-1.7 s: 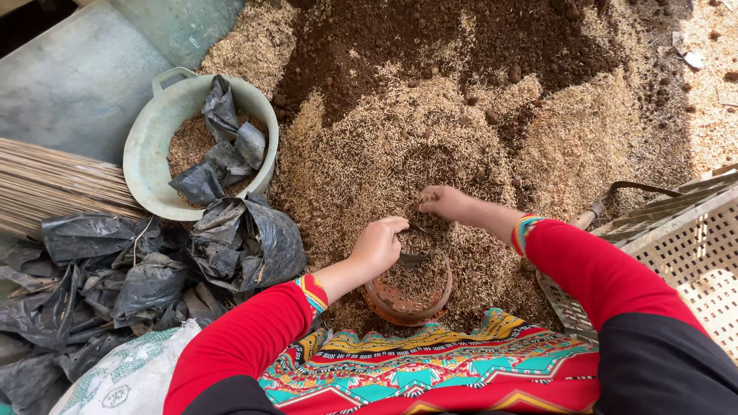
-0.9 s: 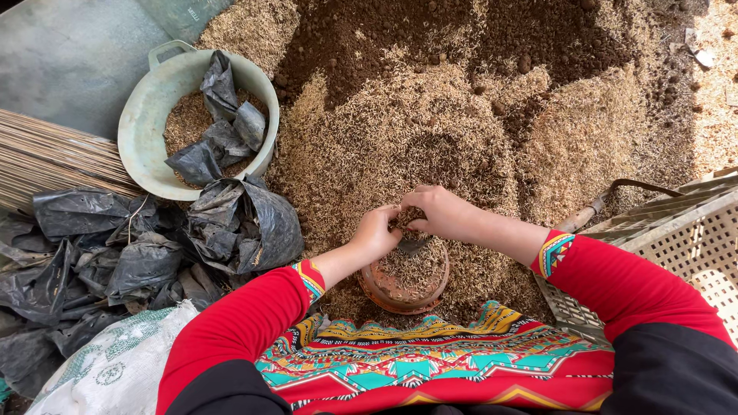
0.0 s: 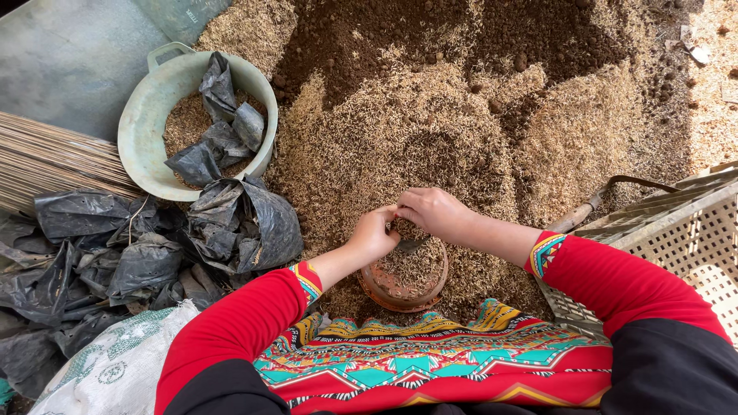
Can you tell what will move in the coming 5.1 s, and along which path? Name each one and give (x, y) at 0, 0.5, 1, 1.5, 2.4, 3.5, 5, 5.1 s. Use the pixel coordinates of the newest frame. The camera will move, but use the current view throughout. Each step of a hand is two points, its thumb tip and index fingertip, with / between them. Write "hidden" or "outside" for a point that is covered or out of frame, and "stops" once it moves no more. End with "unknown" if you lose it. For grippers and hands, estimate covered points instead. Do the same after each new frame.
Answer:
small black polybag filled with soil mix: (408, 229) (404, 235) (417, 239) (407, 233) (414, 264) stops
left hand: (393, 236)/(401, 217) (389, 237)/(399, 213) (405, 258)/(408, 248) (393, 229)/(382, 221) (396, 245)/(397, 259) stops
right hand: (398, 215)/(403, 209) (418, 244)/(405, 241) (433, 224)/(449, 203) (422, 216)/(416, 208) (418, 246)/(407, 232) (419, 246)/(399, 240) stops

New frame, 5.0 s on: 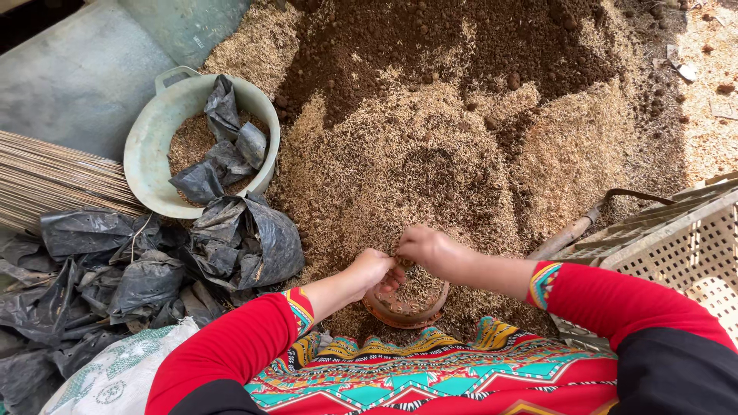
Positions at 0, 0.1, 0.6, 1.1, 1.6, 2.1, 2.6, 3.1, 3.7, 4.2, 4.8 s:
small black polybag filled with soil mix: (415, 281) (414, 284) (416, 278) (415, 284) (413, 286) (406, 264) (404, 268) (402, 276) (409, 266) (411, 275) (409, 280)
left hand: (395, 263)/(401, 274) (395, 264)/(401, 276) (395, 263)/(402, 274) (398, 266)/(404, 276) (396, 269)/(402, 281) (399, 239)/(381, 257) (394, 242)/(375, 268) (398, 249)/(380, 264) (397, 252)/(377, 269) (398, 263)/(394, 280) (390, 264)/(394, 281)
right hand: (417, 263)/(399, 249) (420, 267)/(399, 255) (417, 249)/(405, 246) (409, 265)/(390, 253) (426, 273)/(408, 265) (409, 238)/(411, 228) (404, 239)/(406, 232) (409, 251)/(410, 234) (408, 222)/(413, 225) (429, 223)/(423, 214) (414, 259)/(392, 249)

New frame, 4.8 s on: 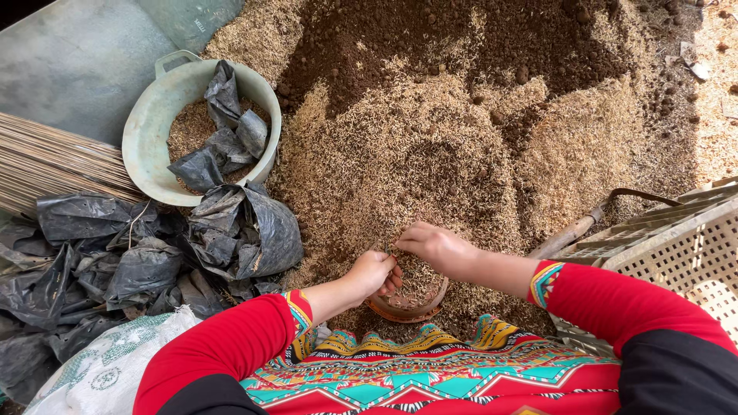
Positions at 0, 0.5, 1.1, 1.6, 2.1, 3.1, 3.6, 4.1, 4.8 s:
small black polybag filled with soil mix: (413, 274) (413, 276) (419, 273) (410, 259) (470, 220) (600, 280) (607, 291) (603, 282) (616, 283)
left hand: (394, 257)/(398, 275) (393, 260)/(397, 274) (396, 262)/(399, 276) (403, 241)/(385, 259) (409, 239)/(404, 244) (412, 254)/(411, 255) (408, 255)/(410, 256) (405, 260)/(406, 259) (399, 254)/(403, 253)
right hand: (419, 254)/(397, 242) (421, 250)/(393, 244) (431, 249)/(408, 248) (414, 239)/(418, 238) (481, 203)/(481, 207) (621, 266)/(614, 273) (636, 273)/(625, 289) (632, 260)/(609, 270) (663, 267)/(635, 282)

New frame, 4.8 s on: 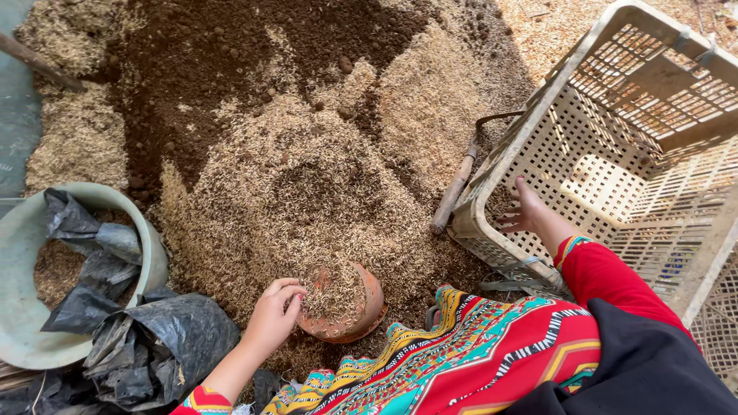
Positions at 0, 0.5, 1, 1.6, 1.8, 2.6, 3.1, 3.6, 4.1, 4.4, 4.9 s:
small empty black polybag: hidden hidden (142, 347) (137, 322) (203, 290) (251, 243) (257, 253) (264, 262) (270, 248) (228, 273) (237, 276)
left hand: (299, 297)/(304, 293) (177, 321)/(178, 320) (154, 365)/(140, 356) (121, 333)/(127, 322) (193, 292)/(196, 279) (246, 254)/(234, 243) (241, 251)/(244, 249) (251, 270)/(219, 252) (258, 283)/(265, 272) (214, 284)/(211, 268) (219, 287)/(222, 267)
right hand: (521, 178)/(514, 198) (532, 133)/(542, 134) (293, 224)/(283, 214) (230, 321)/(219, 312) (220, 291)/(211, 270) (264, 222)/(265, 226) (256, 253)/(263, 230) (279, 237)/(271, 227) (291, 235)/(283, 224) (274, 250)/(276, 244) (291, 247)/(277, 238)

